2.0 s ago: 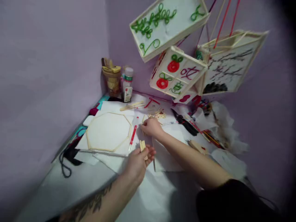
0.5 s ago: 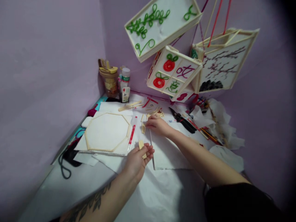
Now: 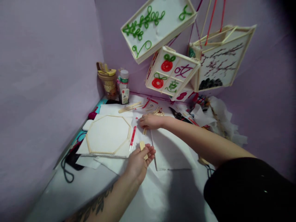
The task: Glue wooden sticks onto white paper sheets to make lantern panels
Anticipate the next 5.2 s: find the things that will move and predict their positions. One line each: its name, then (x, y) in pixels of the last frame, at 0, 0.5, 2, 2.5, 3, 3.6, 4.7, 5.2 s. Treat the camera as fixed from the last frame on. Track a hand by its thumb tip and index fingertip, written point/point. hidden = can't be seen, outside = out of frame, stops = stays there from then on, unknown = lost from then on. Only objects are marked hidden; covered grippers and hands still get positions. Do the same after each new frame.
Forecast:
bundle of short wooden sticks: (144, 150) (144, 150) (148, 151) (151, 152) (154, 158) (148, 156) (148, 156) (144, 152)
single wooden stick: hidden hidden (146, 119) (146, 119) (146, 119) (146, 119) (145, 117) (148, 135)
left hand: (149, 147)/(149, 146) (150, 147)/(149, 146) (157, 149)/(153, 146) (165, 154)/(164, 152) (165, 156)/(162, 154) (152, 152)/(153, 150) (152, 151)/(153, 149) (149, 145)/(148, 142)
right hand: (145, 128)/(144, 130) (146, 128)/(146, 131) (155, 161)/(150, 150) (155, 171)/(151, 146) (158, 170)/(146, 145) (155, 106)/(156, 104) (146, 120)/(147, 120) (150, 137)/(151, 141)

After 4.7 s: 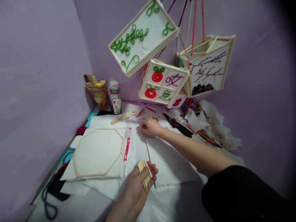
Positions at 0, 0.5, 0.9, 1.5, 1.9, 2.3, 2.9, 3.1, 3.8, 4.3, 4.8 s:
bundle of short wooden sticks: (145, 173) (138, 173) (142, 180) (144, 181) (144, 179) (143, 181) (145, 182) (146, 180) (189, 165) (181, 157) (182, 164)
single wooden stick: (139, 128) (142, 150) (148, 165) hidden hidden hidden hidden hidden hidden hidden hidden
left hand: (149, 166)/(149, 163) (145, 160)/(144, 156) (150, 163)/(147, 159) (154, 166)/(153, 161) (153, 166)/(152, 160) (153, 166)/(151, 160) (155, 167)/(152, 161) (155, 168)/(152, 164) (145, 156)/(144, 152) (142, 156)/(140, 146) (139, 150)/(139, 148)
right hand: (141, 130)/(142, 130) (145, 151)/(147, 155) (151, 163)/(150, 163) (152, 182)/(143, 155) (153, 181)/(144, 157) (154, 183)/(144, 156) (152, 178)/(143, 156) (158, 180)/(152, 156) (181, 196)/(173, 189) (180, 189)/(172, 190) (184, 188)/(174, 192)

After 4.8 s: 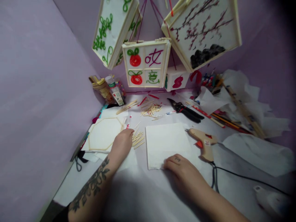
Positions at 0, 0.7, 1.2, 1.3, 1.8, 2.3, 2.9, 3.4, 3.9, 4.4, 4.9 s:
single wooden stick: hidden hidden hidden hidden hidden hidden hidden (153, 140) (169, 154) (158, 140) (162, 126)
left hand: (132, 133)/(135, 133) (138, 143)/(138, 139) (133, 134)/(134, 135) (133, 135)/(134, 135) (137, 137)/(135, 141) (141, 154)/(145, 145) (137, 135)/(137, 137) (154, 140)/(151, 145) (168, 153)/(166, 160) (155, 142)/(156, 149) (146, 134)/(147, 138)
right hand: (174, 170)/(163, 171) (175, 168)/(164, 171) (174, 167)/(164, 170) (174, 167)/(164, 170) (173, 167)/(163, 170) (174, 168)/(164, 171) (173, 168)/(163, 171) (169, 166)/(164, 153) (168, 163)/(174, 144) (154, 145)/(159, 136) (171, 123)/(170, 125)

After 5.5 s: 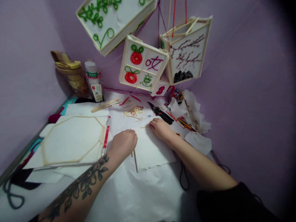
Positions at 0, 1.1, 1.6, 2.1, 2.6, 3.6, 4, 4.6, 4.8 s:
beige hot glue gun: hidden hidden hidden (176, 136) (180, 129) (159, 126) (163, 130) (170, 123) (169, 124)
single wooden stick: (147, 126) (145, 129) (143, 129) (143, 132) (138, 128) (158, 147) (155, 145) (151, 142) (145, 139)
left hand: (134, 135)/(133, 138) (128, 134)/(132, 128) (137, 133)/(139, 126) (140, 134)/(140, 135) (137, 130)/(137, 132) (150, 145)/(153, 144) (149, 145)/(151, 145) (145, 142)/(147, 143) (139, 139)/(141, 139)
right hand: (151, 125)/(150, 127) (150, 128)/(149, 129) (151, 128)/(149, 129) (176, 141)/(180, 146) (179, 133)/(179, 139) (159, 136)/(158, 130) (162, 138)/(161, 135) (167, 135)/(168, 131) (163, 133)/(163, 133)

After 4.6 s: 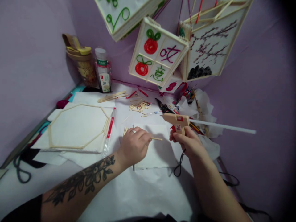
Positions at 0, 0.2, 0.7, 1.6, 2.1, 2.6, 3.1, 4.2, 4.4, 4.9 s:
beige hot glue gun: (178, 121) (176, 123) (160, 126) (160, 126) (160, 126) (161, 126) (163, 126) (168, 127) (167, 127) (165, 132)
single wooden stick: (155, 139) (149, 135) (144, 132) stops
left hand: (149, 138)/(151, 139) (142, 134)/(145, 135) (138, 133)/(140, 133) stops
right hand: (173, 134)/(174, 130) (170, 132)/(169, 132) (157, 131)/(159, 137) (156, 131)/(160, 137) (156, 130)/(161, 137) (158, 131)/(162, 136) (160, 131)/(161, 136) (164, 131)/(164, 135) (163, 132)/(164, 135) (163, 137)/(164, 138)

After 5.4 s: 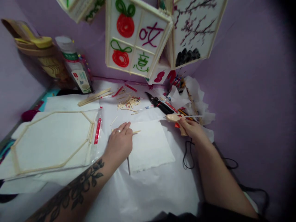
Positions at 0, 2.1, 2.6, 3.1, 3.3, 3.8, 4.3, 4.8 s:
single wooden stick: (136, 133) (145, 122) (144, 122) stops
right hand: (179, 118)/(178, 127) (152, 120)/(151, 121) (152, 121)/(150, 122) stops

